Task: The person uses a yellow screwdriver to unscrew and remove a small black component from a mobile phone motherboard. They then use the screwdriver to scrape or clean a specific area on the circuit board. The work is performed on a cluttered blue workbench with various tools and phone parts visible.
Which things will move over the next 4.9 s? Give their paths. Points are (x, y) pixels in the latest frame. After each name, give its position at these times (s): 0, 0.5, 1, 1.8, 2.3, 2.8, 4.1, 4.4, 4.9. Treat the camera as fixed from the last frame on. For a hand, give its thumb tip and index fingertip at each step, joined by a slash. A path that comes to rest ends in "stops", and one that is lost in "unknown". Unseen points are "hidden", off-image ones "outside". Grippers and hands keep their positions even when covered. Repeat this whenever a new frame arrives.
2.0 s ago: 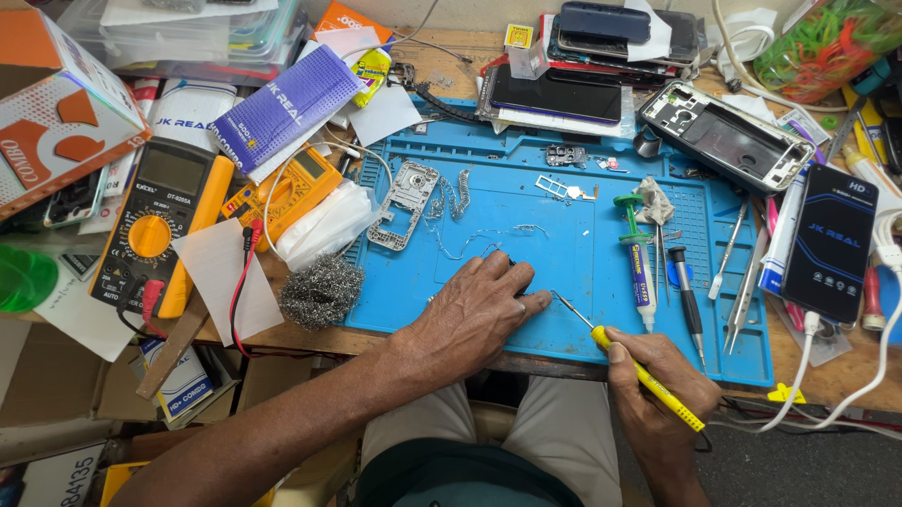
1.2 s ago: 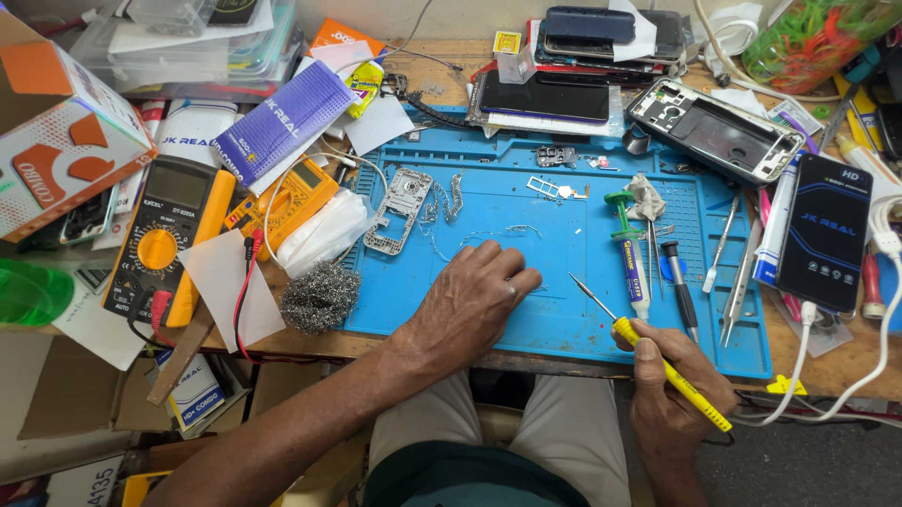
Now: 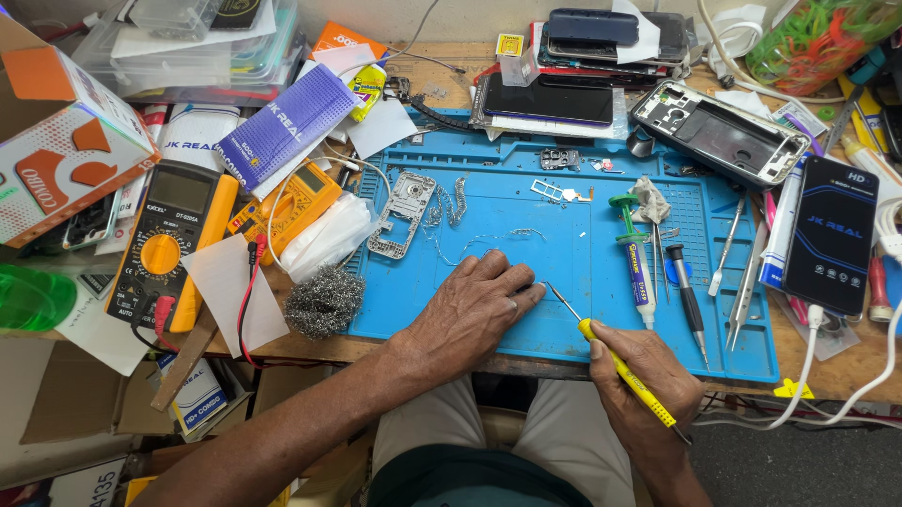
yellow-handled soldering iron: (613, 358) (614, 356) (624, 356) (616, 348) (623, 347) (642, 342) (550, 305) (610, 304) (653, 314)
blue phone motherboard: hidden hidden hidden hidden hidden hidden (491, 311) (537, 318) (547, 315)
small round black speaker component: hidden hidden hidden hidden hidden hidden (427, 306) (457, 301) (509, 292)
left hand: (512, 316)/(540, 287) (510, 323)/(539, 286) (507, 310)/(536, 283) (511, 305)/(537, 286) (509, 305)/(535, 288) (507, 306)/(506, 300) (421, 308)/(436, 297) (461, 317)/(466, 296) (505, 307)/(517, 289)
right hand: (594, 343)/(598, 319) (595, 339)/(599, 317) (605, 336)/(608, 316) (596, 332)/(597, 312) (605, 329)/(604, 308) (629, 332)/(635, 307) (514, 353)/(530, 277) (573, 353)/(580, 278) (614, 325)/(629, 283)

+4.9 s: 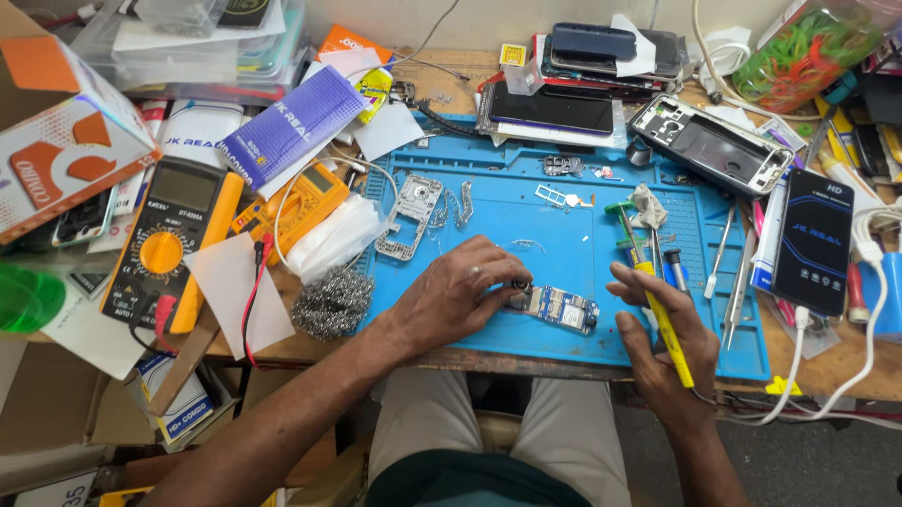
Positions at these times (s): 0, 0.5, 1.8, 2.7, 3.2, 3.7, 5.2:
yellow-handled soldering iron: (657, 304) (648, 302) (649, 322) (647, 336) (637, 337) stops
small round black speaker component: (517, 283) (506, 268) hidden hidden hidden hidden hidden
left hand: (513, 298)/(525, 280) (510, 282)/(521, 267) (529, 286)/(526, 280) (530, 292)/(529, 284) (529, 292)/(530, 283) (527, 292)/(531, 285) (520, 290)/(534, 280)
right hand: (618, 315)/(634, 274) (624, 312)/(626, 273) (626, 314)/(631, 288) (620, 319)/(623, 304) (610, 320)/(611, 307) stops

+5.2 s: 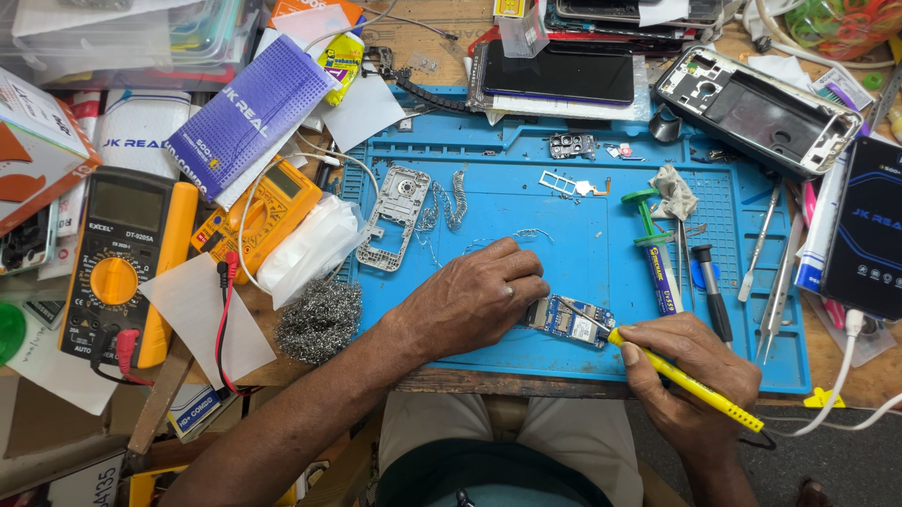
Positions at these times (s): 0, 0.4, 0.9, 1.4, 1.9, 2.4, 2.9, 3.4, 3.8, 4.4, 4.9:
yellow-handled soldering iron: (658, 365) (658, 363) (659, 310) (643, 306) (646, 306) (646, 307) (656, 362) (644, 359) stops
right hand: (625, 342)/(629, 328) (627, 342)/(629, 328) (625, 293)/(630, 268) (615, 291)/(619, 268) (618, 291)/(620, 270) (617, 292)/(620, 270) (628, 337)/(627, 320) (614, 339)/(615, 321) stops

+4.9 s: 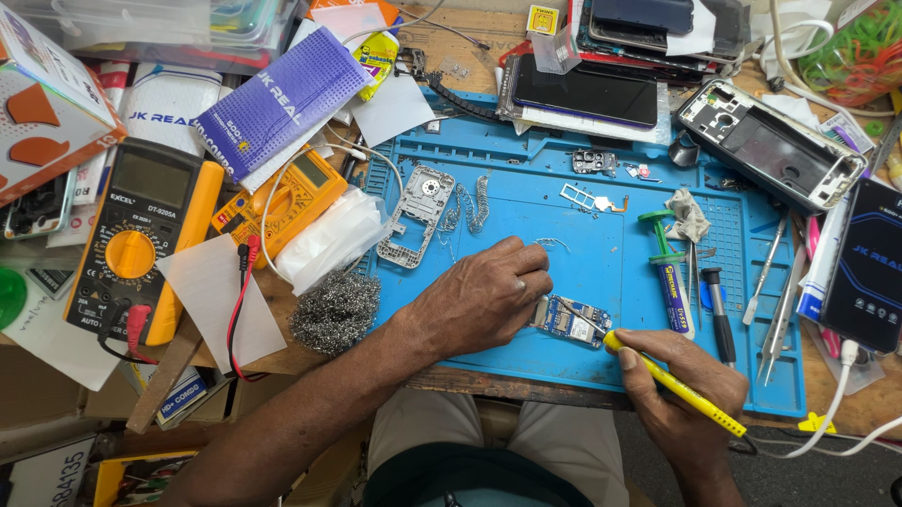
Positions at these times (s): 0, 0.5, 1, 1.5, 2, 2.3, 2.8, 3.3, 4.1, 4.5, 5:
yellow-handled soldering iron: (651, 369) (650, 368) (651, 368) (651, 367) (678, 367) (683, 365) (814, 387) (791, 328) (764, 361) (743, 348) (721, 337)
thin dark metal tweezers: (692, 277) (692, 277) (692, 277) (692, 277) (692, 277) (692, 277) (692, 277) (692, 277) (508, 341) (487, 278) (488, 276)
left hand: (535, 299)/(537, 296) (536, 297)/(538, 295) (537, 301)/(537, 295) (539, 300)/(537, 296) (539, 301)/(539, 295) (537, 304)/(543, 291) (545, 278)/(562, 263) (589, 384)/(607, 364) (546, 389)/(563, 353) (507, 315)/(519, 303) (502, 291)/(521, 282)
right hand: (623, 346)/(626, 328) (623, 347)/(625, 329) (625, 346)/(626, 329) (624, 346)/(626, 329) (653, 343)/(653, 325) (661, 341)/(660, 323) (795, 389)/(816, 350) (740, 348)/(768, 298) (668, 379)/(728, 327) (664, 334)/(712, 325) (655, 332)/(699, 316)

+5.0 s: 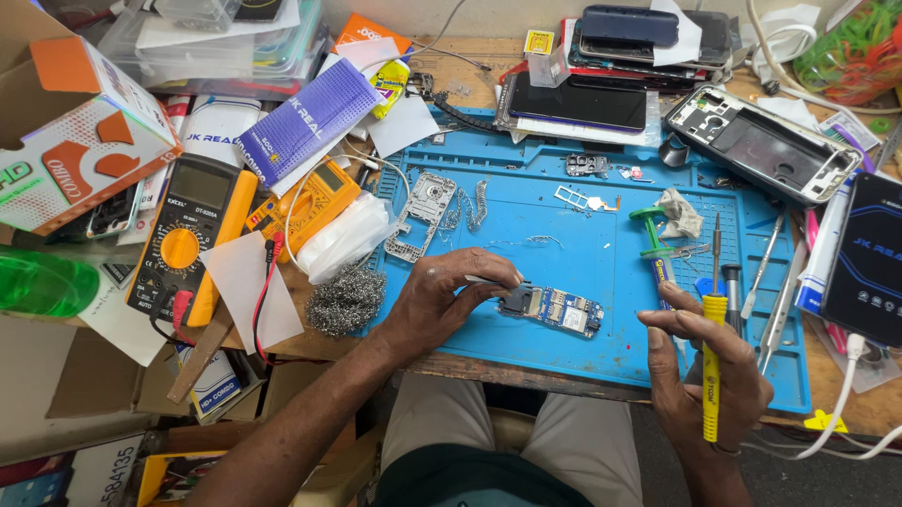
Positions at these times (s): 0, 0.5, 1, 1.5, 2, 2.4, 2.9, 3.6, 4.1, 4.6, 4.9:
yellow-handled soldering iron: (712, 332) (706, 333) (626, 315) (595, 301) (677, 317) (638, 322) (632, 318) (640, 321) (669, 337) stops
thin dark metal tweezers: (496, 283) (494, 287) (508, 273) (511, 259) (509, 265) (513, 270) (513, 272) (511, 268) (514, 272) stops
left hand: (499, 290)/(515, 280) (504, 293)/(520, 285) (508, 277)/(520, 270) (519, 266)/(524, 263) (515, 273)/(521, 268) (511, 278)/(517, 271) (511, 281)/(515, 273) (509, 275)/(511, 266) (513, 279)/(516, 272) stops
right hand: (650, 330)/(687, 311) (644, 331)/(681, 312) (574, 343)/(602, 297) (550, 342)/(567, 284) (647, 301)/(654, 264) (608, 313)/(614, 281) (603, 316)/(606, 282) (611, 314)/(616, 282) (635, 321)/(650, 293) stops

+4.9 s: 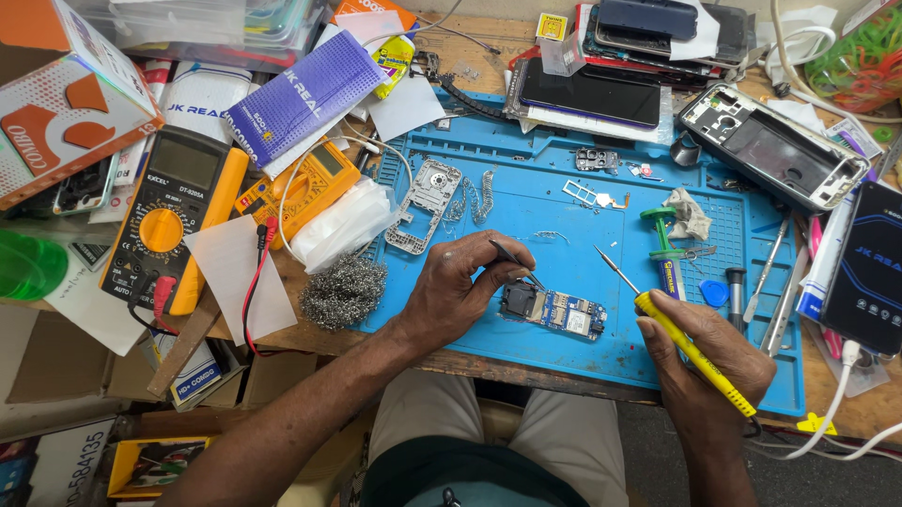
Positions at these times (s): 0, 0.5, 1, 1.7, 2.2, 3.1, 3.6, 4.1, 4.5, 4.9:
yellow-handled soldering iron: (675, 334) (663, 352) (651, 354) (644, 356) (653, 355) (653, 357) (654, 357) (652, 357) (651, 357) (647, 353)
right hand: (641, 318)/(658, 291) (629, 335)/(640, 310) (618, 337)/(624, 316) stops

